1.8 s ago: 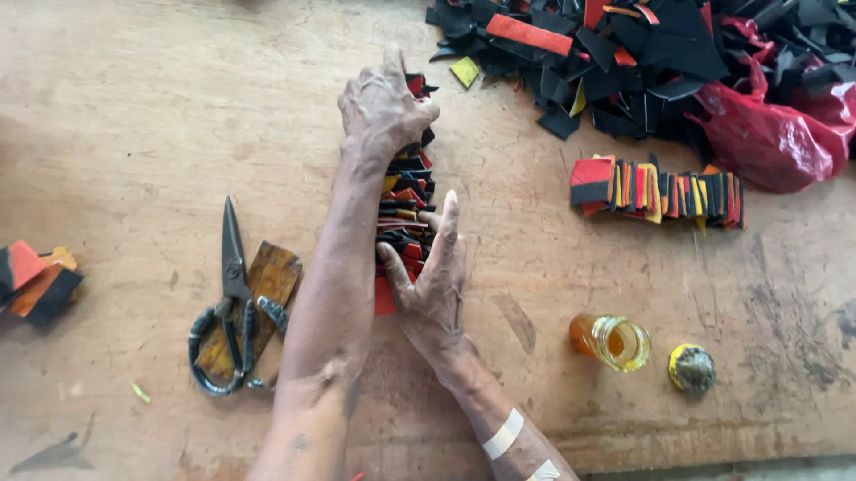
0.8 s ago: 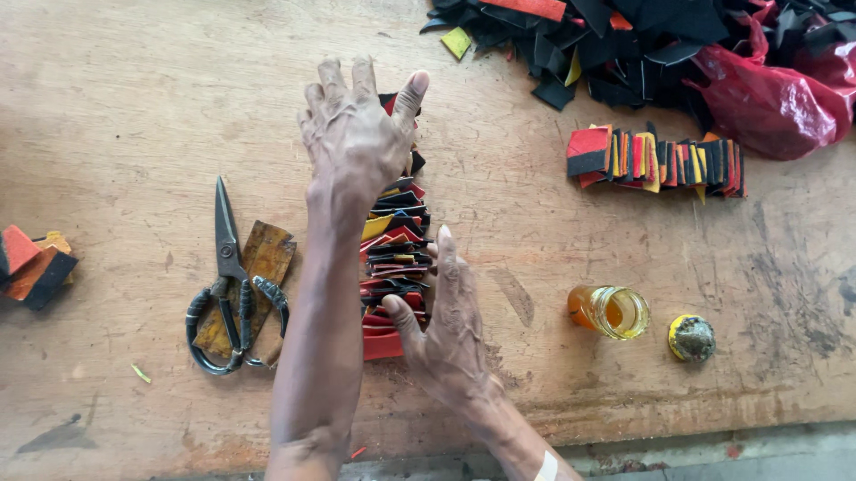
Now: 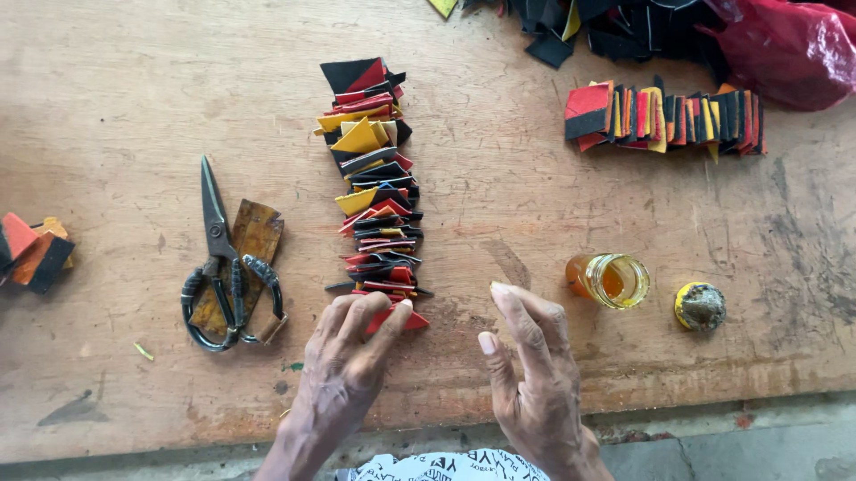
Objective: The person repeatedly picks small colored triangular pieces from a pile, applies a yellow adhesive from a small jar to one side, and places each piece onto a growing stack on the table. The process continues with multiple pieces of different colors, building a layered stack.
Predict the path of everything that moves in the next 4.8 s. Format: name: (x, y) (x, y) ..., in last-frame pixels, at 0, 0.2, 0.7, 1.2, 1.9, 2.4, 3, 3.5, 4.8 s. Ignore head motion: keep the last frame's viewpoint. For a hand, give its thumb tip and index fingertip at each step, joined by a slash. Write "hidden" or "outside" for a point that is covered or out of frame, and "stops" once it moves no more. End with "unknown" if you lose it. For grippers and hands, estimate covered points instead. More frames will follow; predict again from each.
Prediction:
orange trapezoid piece: (400, 321) (403, 330) (408, 331) (434, 342) (534, 281) (551, 270) (583, 287) (588, 258) (565, 185)
black and orange piece: hidden hidden hidden hidden (541, 254) hidden hidden (564, 302) (564, 302)
left hand: (376, 341)/(404, 303) (384, 338)/(401, 322) (387, 340)/(399, 323) (434, 353)/(429, 323) (507, 275)/(508, 261) (523, 272)/(527, 244) (545, 283)/(558, 250) (547, 258)/(555, 228) (533, 214)/(539, 207)
right hand: (483, 341)/(499, 289) (478, 336)/(495, 286) (476, 329)/(488, 281) (498, 346)/(527, 284) (597, 321)/(608, 266) (623, 356)/(644, 318) (551, 351)/(623, 261) (536, 354)/(599, 289) (630, 296)/(732, 241)

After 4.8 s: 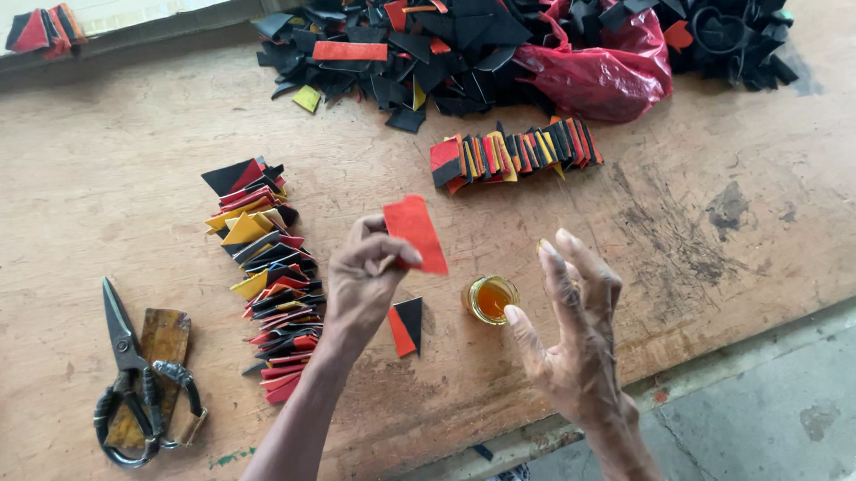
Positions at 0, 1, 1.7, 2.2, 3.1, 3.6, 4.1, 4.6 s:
orange trapezoid piece: (416, 235) (440, 153) stops
black and orange piece: (407, 327) (407, 327) (409, 330) (432, 311) (441, 303) stops
left hand: (416, 262)/(418, 255) (448, 168)/(442, 150) (409, 336)/(390, 308) (422, 317)/(423, 291) (429, 313)/(434, 282) (425, 309)/(428, 282) (429, 308)/(436, 276) (426, 308)/(431, 273)
right hand: (510, 313)/(549, 250) (504, 335)/(526, 269) (490, 344)/(488, 300) (505, 364)/(518, 311) (444, 395)/(439, 336) (486, 347)/(480, 301) (513, 370)/(528, 307) (456, 392)/(456, 329)

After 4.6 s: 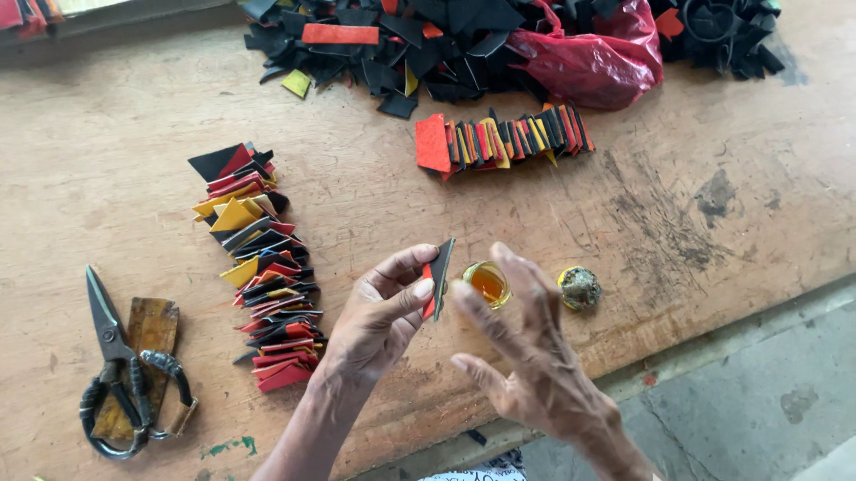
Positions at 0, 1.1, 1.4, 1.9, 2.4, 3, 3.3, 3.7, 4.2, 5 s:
black and orange piece: (437, 278) (418, 158) (430, 146) (439, 143) (441, 153) stops
small red piece: hidden hidden hidden hidden (306, 364) (299, 384) (330, 385) (406, 382) (435, 366) (431, 340)
left hand: (424, 290)/(429, 256) (420, 167)/(417, 147) (426, 153)/(430, 132) (444, 158)/(439, 117) (299, 366)/(295, 350) (298, 393)/(291, 376) (318, 390)/(317, 361) (399, 390)/(392, 363) (428, 375)/(429, 357) (414, 350)/(422, 319)
right hand: (453, 373)/(456, 309) (508, 318)/(538, 257) (519, 316)/(547, 251) (507, 321)/(536, 251) (439, 382)/(445, 307) (424, 387)/(420, 311) (503, 356)/(497, 298) (510, 352)/(507, 296) (500, 333)/(499, 290) (453, 406)/(448, 318)

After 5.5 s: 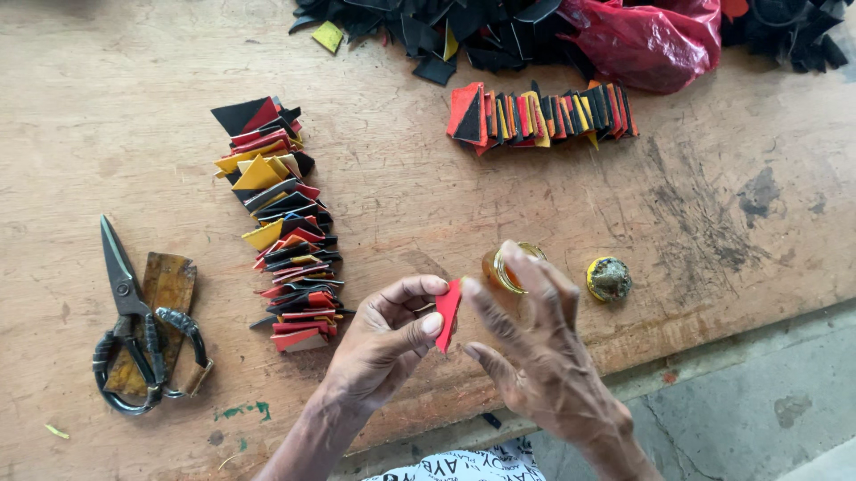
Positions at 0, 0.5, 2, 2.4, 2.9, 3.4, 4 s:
small red piece: (447, 313) (451, 294) (463, 114) stops
tan and red piece: (300, 341) (300, 341) hidden (296, 331) (300, 354) (395, 323) (459, 299)
left hand: (431, 322)/(437, 289) (433, 312)/(439, 279) (401, 249)/(408, 237) (310, 351)/(306, 323) (304, 364)/(296, 346) (394, 336)/(389, 307) (445, 303)/(452, 277)
right hand: (461, 357)/(464, 289) (473, 359)/(438, 335) (525, 326)/(544, 262) (457, 341)/(459, 277) (518, 332)/(519, 271) (520, 320)/(521, 274) (485, 366)/(491, 289)

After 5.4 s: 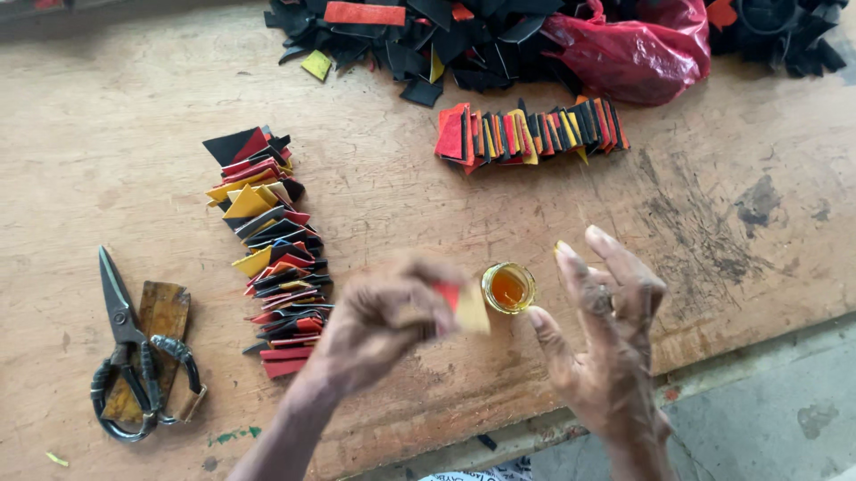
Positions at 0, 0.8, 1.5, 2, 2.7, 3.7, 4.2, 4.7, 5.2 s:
tan and red piece: (463, 305) (442, 134) (451, 131) stops
small red piece: (285, 367) (285, 367) (285, 367) (285, 367) (291, 364) (306, 390) (417, 304) (430, 320) (442, 313)
red and black rectangular piece: hidden hidden hidden hidden hidden (275, 384) (412, 293) (421, 319) (421, 319)
left hand: (452, 326)/(450, 311) (437, 141)/(439, 119) (458, 209)/(464, 172) (295, 378)/(279, 346) (294, 367)/(286, 345) (335, 401)/(322, 352) (433, 326)/(422, 285) (425, 314)/(422, 302) (432, 318)/(435, 289)
right hand: (529, 313)/(555, 251) (554, 324)/(608, 263) (514, 350)/(557, 278) (353, 395)/(343, 326) (337, 383)/(327, 309) (355, 375)/(338, 317) (519, 348)/(519, 293) (514, 329)/(517, 288) (531, 363)/(558, 304)

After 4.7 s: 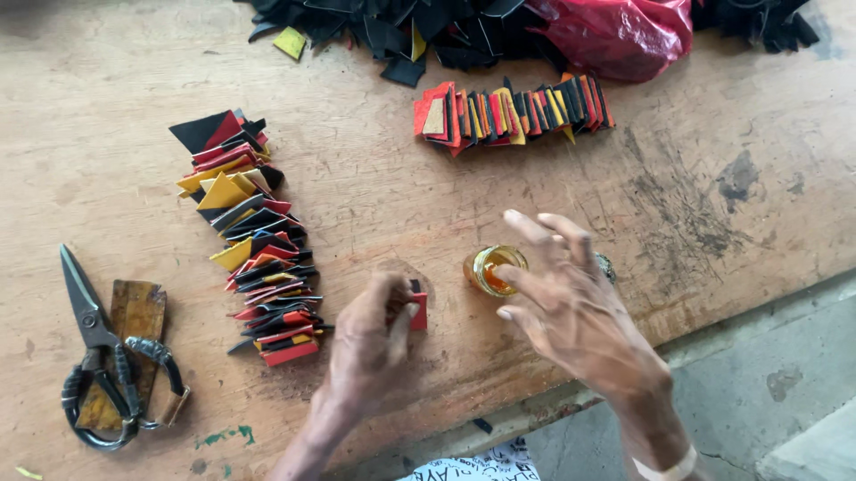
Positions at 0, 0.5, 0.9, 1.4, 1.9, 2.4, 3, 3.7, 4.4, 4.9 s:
small red piece: (416, 311) (429, 304) (440, 320) (427, 292) (418, 115) (428, 116) stops
red and black rectangular piece: (416, 289) (416, 289) (416, 289) (416, 289) (416, 289) (416, 289) (416, 289) (420, 299) (433, 311) (427, 295)
left hand: (411, 305)/(407, 293) (418, 309)/(420, 279) (423, 318)/(431, 284) (411, 294)/(417, 248) (415, 132)/(412, 114) (418, 130)/(413, 114) (381, 308)/(390, 263) (410, 302)/(417, 276) (421, 317)/(434, 283) (417, 301)/(422, 269)
right hand: (502, 316)/(503, 274) (520, 349)/(546, 289) (452, 380)/(456, 302) (441, 428)/(420, 399) (474, 396)/(469, 355) (503, 366)/(506, 315) (499, 327)/(492, 270) (514, 349)/(531, 297) (455, 367)/(463, 302) (454, 373)/(417, 356)

